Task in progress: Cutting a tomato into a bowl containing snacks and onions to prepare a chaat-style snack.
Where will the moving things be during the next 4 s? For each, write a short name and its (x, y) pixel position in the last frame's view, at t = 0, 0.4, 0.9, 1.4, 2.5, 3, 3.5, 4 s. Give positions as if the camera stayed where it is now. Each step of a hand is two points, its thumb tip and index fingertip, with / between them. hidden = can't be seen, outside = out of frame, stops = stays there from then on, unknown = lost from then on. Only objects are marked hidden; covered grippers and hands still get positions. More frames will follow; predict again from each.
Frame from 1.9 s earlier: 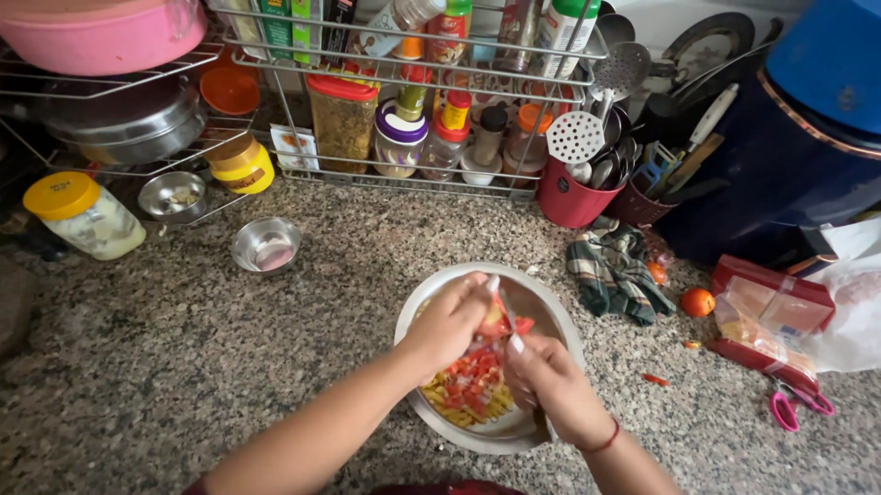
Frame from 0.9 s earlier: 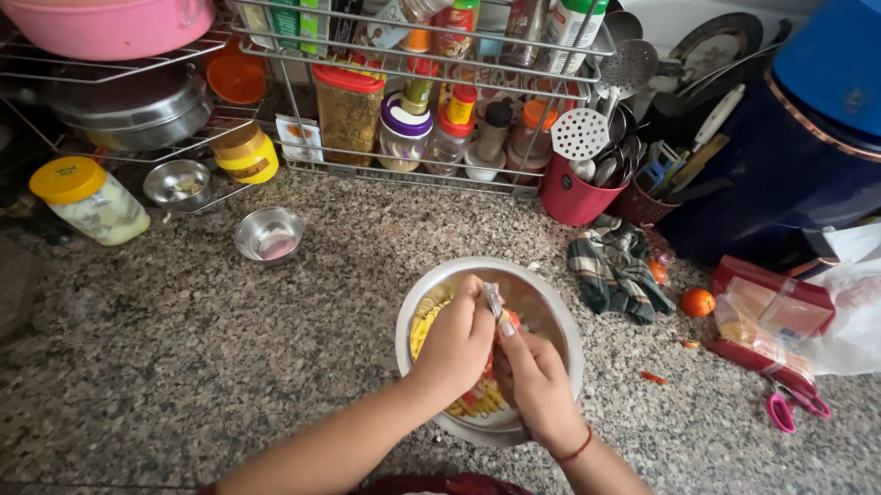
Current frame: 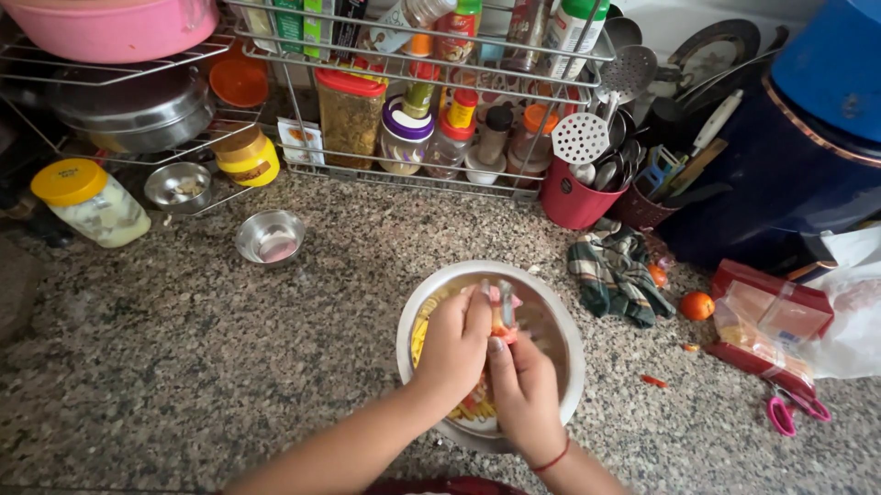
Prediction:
small kitchen knife: (507, 313) (510, 364) (511, 331) (496, 323) (488, 310) (507, 320) (497, 339) (502, 335)
left hand: (487, 290)/(507, 306) (480, 297)/(493, 314) (481, 296)/(488, 292) (481, 291)/(487, 300) (473, 285)/(485, 307) (476, 292)/(498, 309) (467, 284)/(474, 299) (473, 314)/(452, 234)
right hand: (492, 344)/(485, 347) (509, 332)/(510, 378) (506, 347)/(491, 352) (509, 340)/(504, 380) (484, 347)/(470, 352) (485, 343)/(490, 336) (483, 354)/(486, 376) (488, 352)/(514, 356)

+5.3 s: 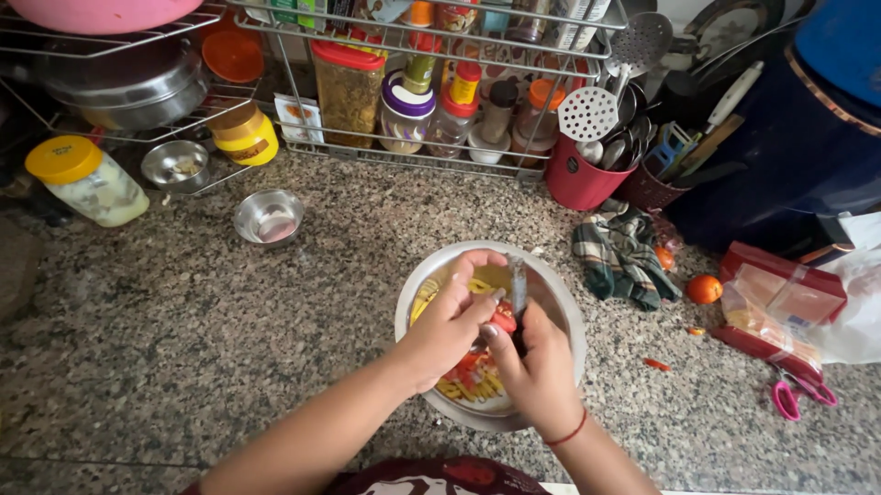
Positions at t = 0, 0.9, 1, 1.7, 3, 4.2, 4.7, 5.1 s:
small kitchen knife: (519, 305) (517, 307) (517, 307) (512, 306) (516, 310) (525, 358) (542, 308) (663, 254)
red tomato chunk: (502, 319) (503, 318) (505, 320) (489, 292) (496, 313) hidden hidden hidden
left hand: (496, 300)/(503, 268) (497, 306)/(503, 304) (496, 307)/(503, 305) (480, 291)/(497, 281) (486, 306)/(497, 273) (476, 293)/(478, 270) (491, 328)/(478, 321) (486, 311)/(524, 295)
right hand: (486, 328)/(498, 307) (490, 329)/(517, 317) (492, 328)/(520, 322) (525, 306)/(518, 352) (498, 332)/(504, 333) (514, 300)/(520, 349) (529, 339)/(529, 316) (657, 274)/(668, 253)

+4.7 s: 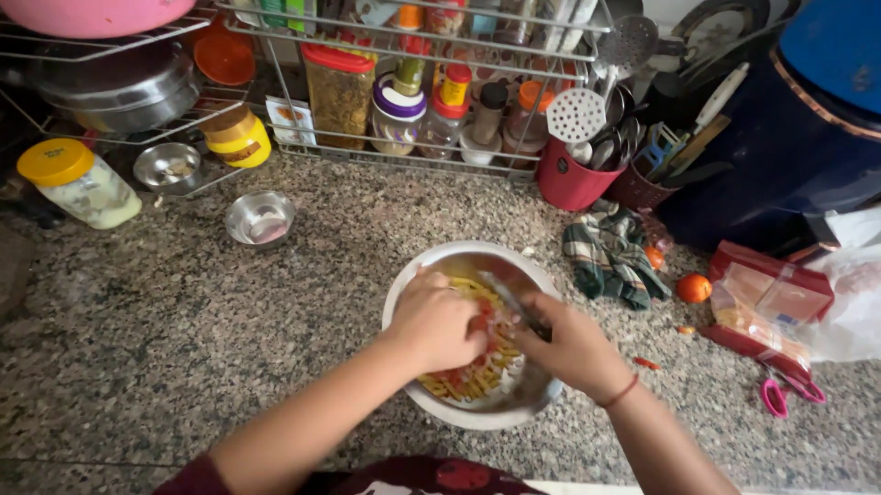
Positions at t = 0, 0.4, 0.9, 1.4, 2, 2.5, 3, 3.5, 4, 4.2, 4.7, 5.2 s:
small kitchen knife: (523, 313) (646, 258) (650, 254) (684, 244) (597, 310) (594, 352) (716, 340) (712, 366) (768, 340) (657, 357) (588, 360) (585, 344)
orange-red tomato: (654, 257) (655, 264) (655, 268) (676, 266) (506, 289) (532, 322) (552, 315) (572, 326) (553, 329) (577, 350) (554, 368) (563, 375)
left hand: (474, 335)/(461, 328) (468, 318)/(506, 302) (505, 315)/(494, 314) (495, 317)/(521, 311) (502, 285)/(516, 279) (532, 298)/(545, 310) (528, 270)/(583, 308) (554, 279)/(595, 322) (570, 316)/(566, 314) (607, 386)/(587, 325) (581, 409)/(581, 376) (594, 411)/(585, 372)
right hand: (511, 345)/(510, 322) (641, 277)/(651, 256) (646, 269)/(651, 250) (658, 270)/(682, 251) (555, 325)/(565, 267) (555, 359)/(566, 350) (671, 345)/(709, 325) (705, 373)/(714, 361) (722, 338)/(758, 306) (643, 390)/(640, 351) (571, 409)/(591, 380) (551, 391)/(598, 348)

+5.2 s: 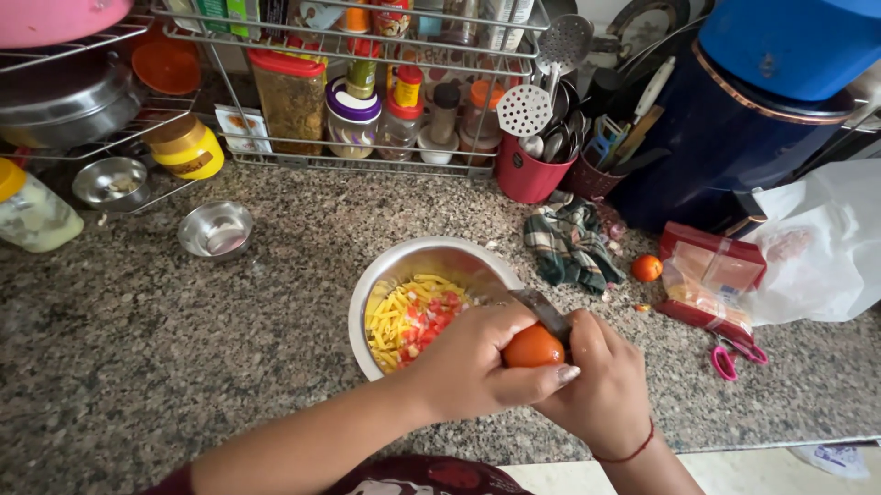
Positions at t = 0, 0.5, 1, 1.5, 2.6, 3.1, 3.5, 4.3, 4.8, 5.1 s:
small kitchen knife: (553, 322) (540, 301) (487, 290) hidden (542, 318) (547, 314) (549, 313) (482, 314) (478, 325) (478, 326)
orange-red tomato: (533, 349) (525, 328) (501, 301) (477, 294) (453, 298) (440, 303) (441, 299) (457, 320) (454, 312) (459, 319)
cut tomato half: hidden hidden hidden hidden (495, 299) (552, 334) stops
left hand: (562, 379)/(554, 345) (557, 348)/(533, 328) (536, 309)/(509, 298) (504, 288)/(506, 287) (460, 277)/(476, 287) (446, 278)/(442, 313) (416, 241)/(454, 299) (427, 301)/(465, 311) (424, 291)/(460, 309) (438, 300)/(463, 314)
right hand: (524, 369)/(566, 324) (505, 347)/(544, 339) (495, 333)/(501, 333) (475, 325)/(471, 348) (498, 328)/(497, 287) (551, 346)/(561, 323) (549, 319)/(539, 331) (462, 351)/(483, 317) (470, 345)/(471, 344) (469, 347)/(477, 365)

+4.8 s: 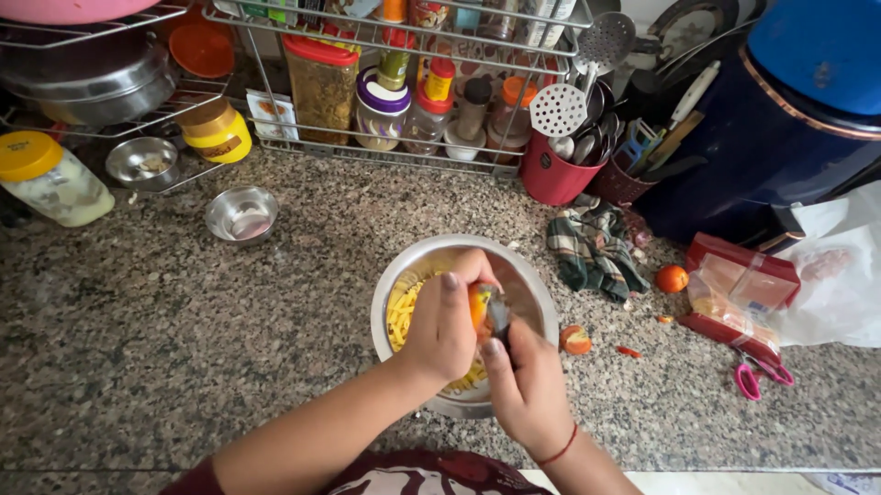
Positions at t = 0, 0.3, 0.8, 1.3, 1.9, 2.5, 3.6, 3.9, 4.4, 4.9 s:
small kitchen knife: (500, 322) (499, 323) (504, 326) (498, 312) (497, 312) (508, 363) (516, 316) (507, 314) (507, 323) (496, 325)
orange-red tomato: (480, 307) (485, 315) (497, 319) (504, 314) (502, 302) (492, 305) (492, 315) (484, 311) (487, 305) (494, 281)
left hand: (454, 284)/(485, 304) (467, 294)/(488, 310) (489, 304)/(494, 324) (513, 331)/(489, 326) (506, 319)/(477, 319) (516, 309)/(497, 316) (469, 262)/(515, 298) (453, 256)/(493, 297) (468, 263)/(494, 293) (470, 257)/(490, 272)
right hand: (491, 342)/(492, 341) (489, 344)/(496, 362) (493, 341)/(505, 371) (502, 342)/(485, 360) (509, 320)/(515, 372) (516, 306)/(522, 366) (485, 348)/(515, 307) (477, 338)/(506, 320) (479, 333)/(513, 347) (498, 312)/(488, 351)

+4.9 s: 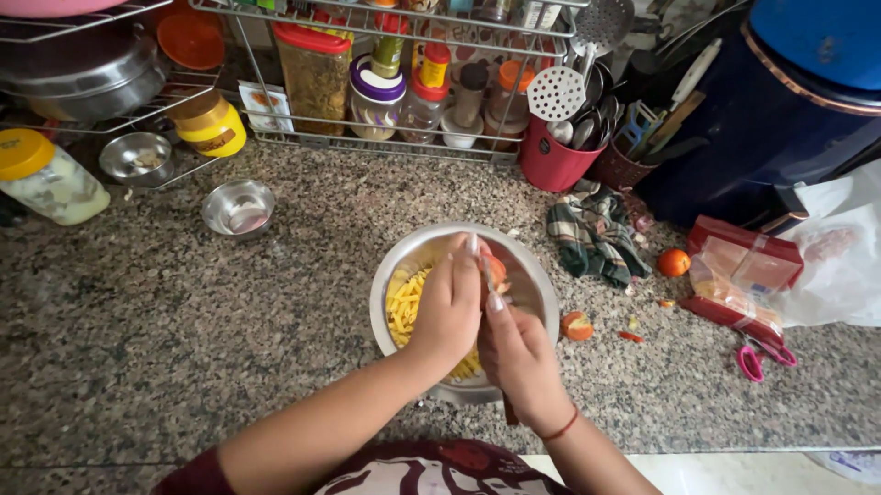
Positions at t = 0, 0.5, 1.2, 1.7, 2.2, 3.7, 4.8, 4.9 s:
small kitchen knife: (496, 316) (639, 363) (492, 303) (493, 319) (485, 308) (467, 288) (494, 293) (491, 290)
orange-red tomato: (493, 272) (469, 279) (482, 291) (481, 279) (460, 291) (474, 279) (481, 302) (481, 301)
small tomato core scrap: hidden (664, 314) (627, 332) stops
left hand: (468, 249)/(488, 263) (463, 245)/(470, 249) (467, 256)/(467, 263) (465, 258)/(470, 264) (450, 258)/(457, 258) (454, 258)/(466, 270) (476, 279)/(493, 273) (477, 277)/(493, 273)
right hand: (498, 303)/(489, 342) (655, 308)/(627, 352) (472, 310)/(476, 329) (490, 292)/(498, 343) (476, 293)/(470, 327) (479, 300)/(468, 336) (473, 312)/(481, 313) (473, 314)/(478, 316)

